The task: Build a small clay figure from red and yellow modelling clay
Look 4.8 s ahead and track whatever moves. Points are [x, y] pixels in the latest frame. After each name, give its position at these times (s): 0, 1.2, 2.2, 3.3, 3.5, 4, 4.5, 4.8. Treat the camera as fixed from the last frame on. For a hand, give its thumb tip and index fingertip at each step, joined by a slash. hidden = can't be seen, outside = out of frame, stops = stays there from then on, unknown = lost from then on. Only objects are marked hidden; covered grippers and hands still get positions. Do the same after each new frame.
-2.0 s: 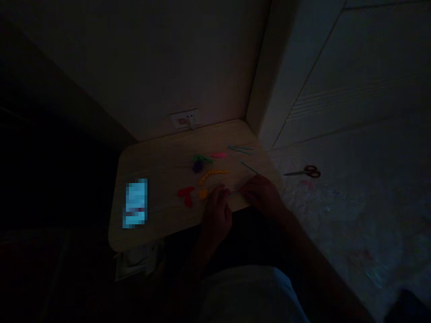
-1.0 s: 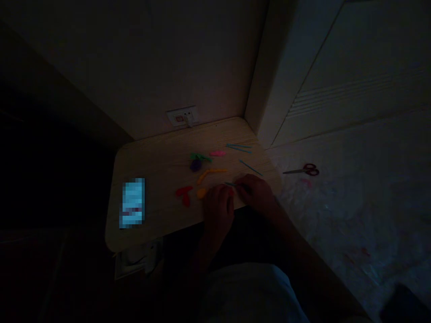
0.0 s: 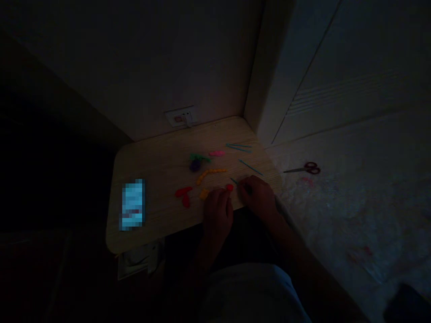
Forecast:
small red clay cube: [229, 188] [226, 188] [231, 190] [231, 197] [228, 195] [225, 184] stops
yellow clay block: [204, 194] [204, 194] [204, 194] [204, 194] [204, 194] [207, 193] [211, 184] [210, 184]
left hand: [228, 199]/[232, 192] [226, 200]/[230, 189] [229, 195]/[235, 194] [229, 197]/[231, 195] [224, 199]/[229, 196] [210, 196]/[207, 186] [212, 190]/[212, 180] [218, 197]/[221, 192]
right hand: [241, 186]/[239, 186] [233, 193]/[233, 197] [242, 185]/[241, 186] [232, 200]/[229, 195] [229, 196]/[225, 195] [227, 185]/[222, 185] [225, 185]/[223, 185] [229, 187]/[226, 185]

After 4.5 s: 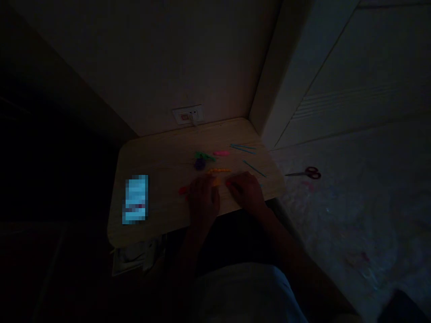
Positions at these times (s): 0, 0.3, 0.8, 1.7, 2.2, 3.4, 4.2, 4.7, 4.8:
small red clay cube: [229, 183] [231, 185] [232, 187] [235, 186] [235, 187] [235, 186] [233, 191] [240, 183] [237, 188]
left hand: [215, 189]/[217, 179] [222, 196]/[225, 191] [223, 197]/[227, 194] [223, 199]/[228, 197] [224, 200]/[229, 199] [225, 201]/[229, 200] [225, 202]/[230, 200] [225, 199]/[228, 195] [227, 198]/[227, 191]
right hand: [229, 184]/[226, 184] [232, 186]/[230, 184] [234, 189]/[231, 188] [235, 188]/[232, 187] [235, 189]/[233, 187] [235, 187]/[232, 188] [232, 191]/[229, 191] [237, 186]/[236, 182] [237, 188]/[236, 185]

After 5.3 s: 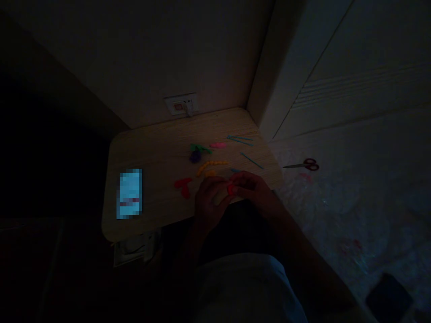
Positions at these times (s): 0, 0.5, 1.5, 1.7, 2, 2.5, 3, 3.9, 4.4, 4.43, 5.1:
small red clay cube: [231, 188] [228, 189] [235, 176] [232, 176] [231, 178] [230, 179] [223, 178] [218, 177] stops
yellow clay block: [210, 174] [210, 174] [219, 179] [221, 180] [222, 182] [223, 184] [221, 185] [218, 180] stops
left hand: [234, 193]/[232, 185] [230, 193]/[228, 187] [220, 182]/[219, 179] [221, 185]/[221, 177] [222, 187]/[222, 177] [221, 189]/[223, 178] [225, 186]/[218, 177] [187, 190]/[183, 184] [186, 188]/[186, 180] [186, 188]/[186, 180] [177, 190]/[172, 185]
right hand: [231, 190]/[231, 182] [236, 182]/[231, 185] [232, 178]/[234, 175] [228, 179]/[230, 175] [227, 181]/[230, 180] [226, 182]/[229, 181] [227, 180]/[227, 177] [225, 182]/[220, 176] [239, 173]/[237, 168] [239, 173]/[237, 169] [238, 178]/[234, 176]

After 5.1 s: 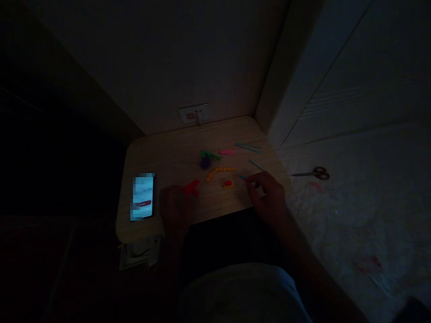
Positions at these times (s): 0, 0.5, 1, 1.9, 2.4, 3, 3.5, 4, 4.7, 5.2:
red clay roll: [195, 192] [193, 194] [203, 196] hidden hidden hidden hidden [180, 197] [228, 192] [232, 201]
left hand: [187, 194]/[183, 189] [192, 200]/[184, 196] [190, 200]/[184, 194] [224, 209]/[208, 187] unknown
right hand: [248, 184]/[244, 183] [197, 200]/[197, 188] [204, 198]/[197, 198] [149, 233]/[182, 171] [159, 214]/[181, 165] [175, 194]/[185, 157] [206, 161]/[194, 144] [191, 202]/[187, 203] [235, 188]/[235, 201] [232, 189]/[223, 197]

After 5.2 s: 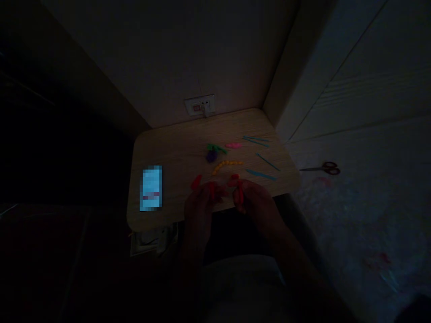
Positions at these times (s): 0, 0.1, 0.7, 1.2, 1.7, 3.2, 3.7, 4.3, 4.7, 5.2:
red clay roll: [240, 193] [240, 193] [253, 186] [255, 184] [255, 185] [256, 184] [253, 186] hidden hidden hidden
red clay roll: [212, 192] [213, 192] [222, 194] [223, 195] [220, 192] [215, 192] [214, 188] hidden hidden hidden
left hand: [211, 185]/[214, 183] [211, 186]/[214, 185] [223, 188]/[217, 186] [222, 188]/[217, 189] [219, 187]/[216, 186] [217, 188]/[216, 185] [215, 192]/[218, 188] [215, 199]/[219, 188] [217, 198]/[220, 190] [217, 198]/[222, 191]
right hand: [240, 181]/[230, 189] [241, 184]/[233, 189] [248, 184]/[246, 183] [252, 181]/[247, 182] [251, 181]/[248, 181] [253, 181]/[250, 183] [250, 185]/[249, 184] [247, 197]/[245, 183] [235, 202]/[245, 175] [235, 210]/[245, 181]

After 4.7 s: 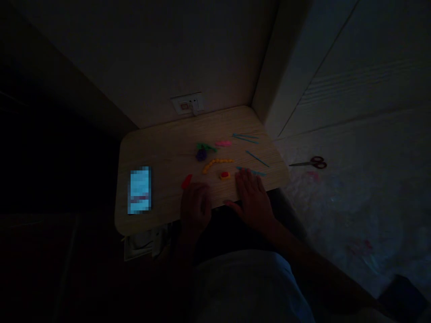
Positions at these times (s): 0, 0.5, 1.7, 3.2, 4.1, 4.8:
small red clay cube: [225, 174] [225, 174] [220, 169] [222, 168] [237, 162] [227, 165]
yellow clay block: [224, 178] [224, 178] [225, 172] [224, 176] [236, 171] [228, 174]
red clay roll: hidden hidden [194, 198] [194, 198] [194, 198] [210, 185]
left hand: [208, 197]/[211, 189] [208, 197]/[213, 190] [224, 177]/[217, 166] [223, 178]/[214, 170] [186, 197]/[195, 189] [211, 181]/[212, 182]
right hand: [227, 201]/[236, 173] [227, 208]/[236, 179] [237, 173]/[235, 173] [231, 171]/[232, 173] [234, 168]/[234, 168] [226, 172]/[227, 168]

